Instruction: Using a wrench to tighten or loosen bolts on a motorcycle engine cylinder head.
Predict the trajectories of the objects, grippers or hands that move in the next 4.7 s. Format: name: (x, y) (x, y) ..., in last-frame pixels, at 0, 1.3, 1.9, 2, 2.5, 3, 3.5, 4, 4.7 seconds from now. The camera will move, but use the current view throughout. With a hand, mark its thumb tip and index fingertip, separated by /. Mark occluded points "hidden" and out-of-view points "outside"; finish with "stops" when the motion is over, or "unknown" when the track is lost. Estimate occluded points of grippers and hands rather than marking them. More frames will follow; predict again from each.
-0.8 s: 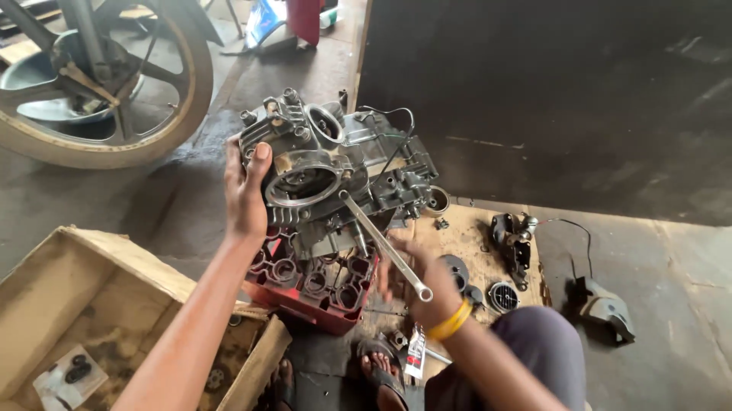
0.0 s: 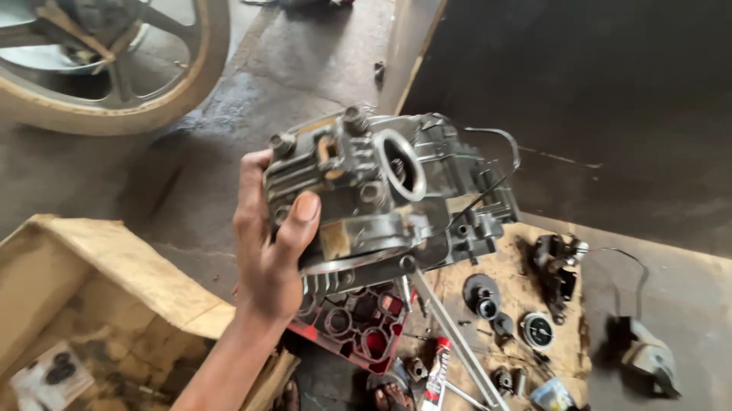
silver ring wrench: (454, 337) (447, 307) (442, 300) (449, 300) (447, 307) (444, 306) (433, 304) (419, 298) (388, 314)
left hand: (309, 199)/(295, 165) (308, 172)/(245, 126) (308, 169)/(299, 123) (306, 160)/(258, 119) (309, 183)/(249, 126) (312, 188)/(294, 137) (319, 184)/(302, 134) (315, 179)/(299, 129) (311, 200)/(293, 142)
right hand: (361, 258)/(353, 258) (430, 280)/(401, 293) (425, 280)/(400, 299) (429, 281)/(405, 301) (428, 285)/(409, 307) (424, 287)/(416, 312) (411, 282)/(395, 303) (401, 284)/(383, 299) (388, 291)/(384, 316)

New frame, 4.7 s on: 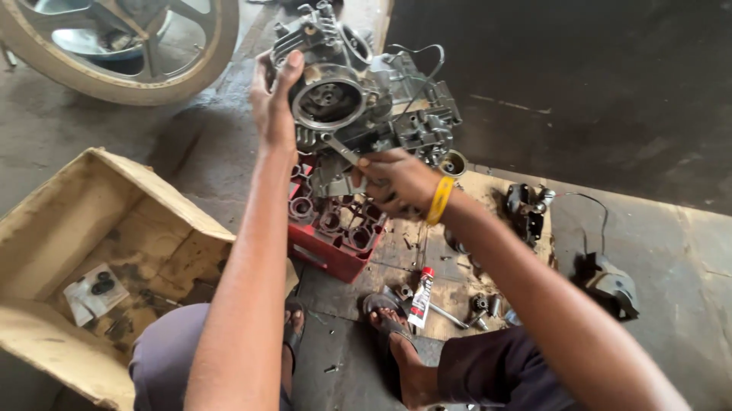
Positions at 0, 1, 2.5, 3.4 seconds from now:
silver ring wrench: (358, 162) (352, 164) (401, 149) (403, 148)
left hand: (299, 65)/(291, 54) (304, 61)/(295, 47) (305, 60)/(299, 49) (320, 52)/(280, 46)
right hand: (362, 161)/(359, 181) (355, 166)/(351, 186) (407, 145)/(399, 169) (410, 147)/(394, 167)

